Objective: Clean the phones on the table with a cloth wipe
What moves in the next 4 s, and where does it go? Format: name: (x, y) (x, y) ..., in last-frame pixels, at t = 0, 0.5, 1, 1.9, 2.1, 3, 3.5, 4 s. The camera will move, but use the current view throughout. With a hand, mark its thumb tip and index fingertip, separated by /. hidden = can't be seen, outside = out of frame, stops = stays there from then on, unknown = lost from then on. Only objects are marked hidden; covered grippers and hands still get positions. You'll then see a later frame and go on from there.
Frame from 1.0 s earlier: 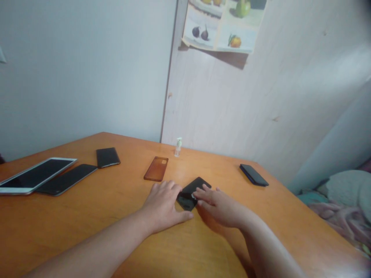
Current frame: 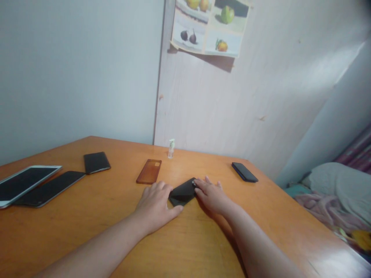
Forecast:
small white cloth wipe: (195, 184) (189, 186) (184, 189) (195, 184) (180, 193) (174, 196) (187, 190) (195, 190)
left hand: (180, 207)/(173, 196) (179, 209)/(174, 196) (182, 212)/(176, 190) (183, 213)/(176, 187) (183, 212)/(176, 187) (182, 210)/(174, 180) (184, 213)/(175, 185) (184, 214)/(176, 191)
right hand: (195, 192)/(191, 184) (191, 190)/(188, 182) (186, 192)/(183, 187) (191, 190)/(191, 185) (184, 197)/(180, 191) (180, 201)/(176, 192) (189, 198)/(186, 190) (194, 200)/(193, 189)

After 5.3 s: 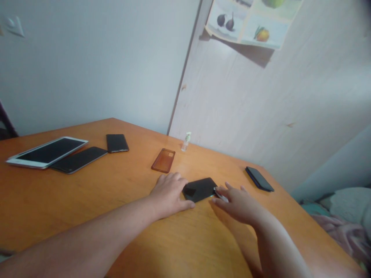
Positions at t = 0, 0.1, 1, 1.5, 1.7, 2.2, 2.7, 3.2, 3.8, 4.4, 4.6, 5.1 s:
small white cloth wipe: (219, 194) (216, 195) (195, 201) (193, 201) (201, 198) (189, 197) (190, 192) (193, 186) (184, 189) (198, 181) (205, 180) (213, 188)
left hand: (195, 207)/(188, 188) (195, 206)/(188, 188) (196, 206)/(188, 188) (193, 207)/(189, 188) (193, 206)/(189, 186) (194, 206)/(188, 184) (192, 205)/(189, 182) (191, 204)/(189, 179) (192, 203)/(188, 174) (191, 204)/(188, 181) (192, 205)/(188, 189) (191, 204)/(187, 187)
right hand: (212, 202)/(213, 196) (210, 205)/(210, 195) (201, 220)/(197, 197) (201, 219)/(194, 198) (203, 214)/(198, 197) (195, 205)/(191, 193) (195, 198)/(191, 190) (194, 193)/(190, 186) (189, 192)/(184, 184) (199, 186)/(196, 180) (204, 186)/(202, 179) (214, 192)/(207, 186)

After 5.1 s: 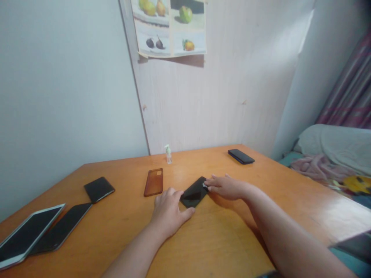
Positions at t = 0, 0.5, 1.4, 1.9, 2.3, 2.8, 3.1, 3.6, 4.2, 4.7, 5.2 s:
small white cloth wipe: (206, 185) (206, 182) (187, 192) (187, 196) (189, 194) (189, 194) (189, 194) (189, 194) (195, 195) (200, 196) (204, 194)
left hand: (192, 210)/(184, 196) (192, 209)/(184, 195) (190, 207)/(184, 195) (189, 208)/(185, 196) (179, 204)/(178, 190) (171, 200)/(173, 188) (170, 199)/(173, 188) (171, 196)/(173, 190) (198, 213)/(191, 192) (206, 219)/(194, 192) (212, 218)/(198, 191)
right hand: (208, 189)/(201, 186) (208, 188)/(202, 182) (192, 202)/(187, 189) (190, 198)/(188, 197) (205, 169)/(205, 179) (201, 173)/(201, 171) (202, 179)/(201, 174) (208, 201)/(202, 183) stops

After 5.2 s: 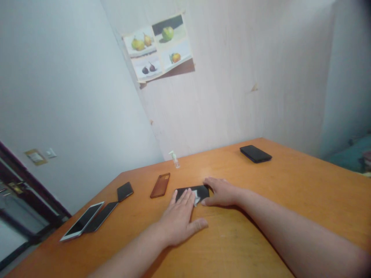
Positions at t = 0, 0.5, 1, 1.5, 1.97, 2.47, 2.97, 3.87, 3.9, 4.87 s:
small white cloth wipe: (194, 198) (194, 194) (195, 191) (194, 188) (202, 190) (181, 194) (195, 194) (184, 198) (181, 198) (181, 193)
left hand: (203, 223)/(196, 195) (205, 214)/(196, 191) (210, 209)/(200, 189) (205, 202)/(196, 186) (216, 207)/(203, 186) (192, 209)/(182, 189) (208, 217)/(198, 190) (194, 225)/(188, 194) (191, 224)/(185, 195) (192, 207)/(183, 187)

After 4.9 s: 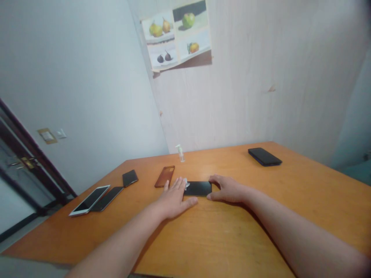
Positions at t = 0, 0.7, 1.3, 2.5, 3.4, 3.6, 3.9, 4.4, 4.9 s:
small white cloth wipe: (186, 185) (193, 189) (198, 194) (207, 190) (205, 185) (207, 186) (183, 187) (207, 188) (193, 188)
left hand: (195, 200)/(187, 180) (204, 210)/(195, 185) (208, 221)/(200, 190) (218, 219)/(209, 187) (217, 208)/(206, 181) (220, 213)/(209, 182) (192, 207)/(184, 183) (216, 217)/(208, 185) (203, 217)/(197, 185)

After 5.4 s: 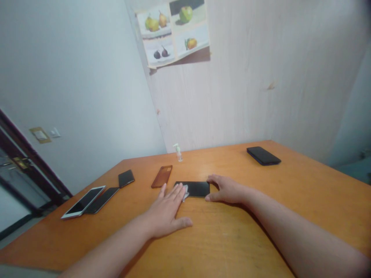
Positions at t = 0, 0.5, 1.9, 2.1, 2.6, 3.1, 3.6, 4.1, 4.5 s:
small white cloth wipe: (184, 192) (206, 191) (186, 187) (186, 196) (193, 195) (198, 193) (202, 188) (206, 185) (209, 186)
left hand: (190, 223)/(188, 189) (217, 229)/(209, 188) (196, 209)/(187, 183) (194, 225)/(188, 193) (203, 223)/(195, 191) (209, 223)/(200, 191) (215, 215)/(203, 185) (222, 211)/(209, 182) (225, 217)/(213, 184)

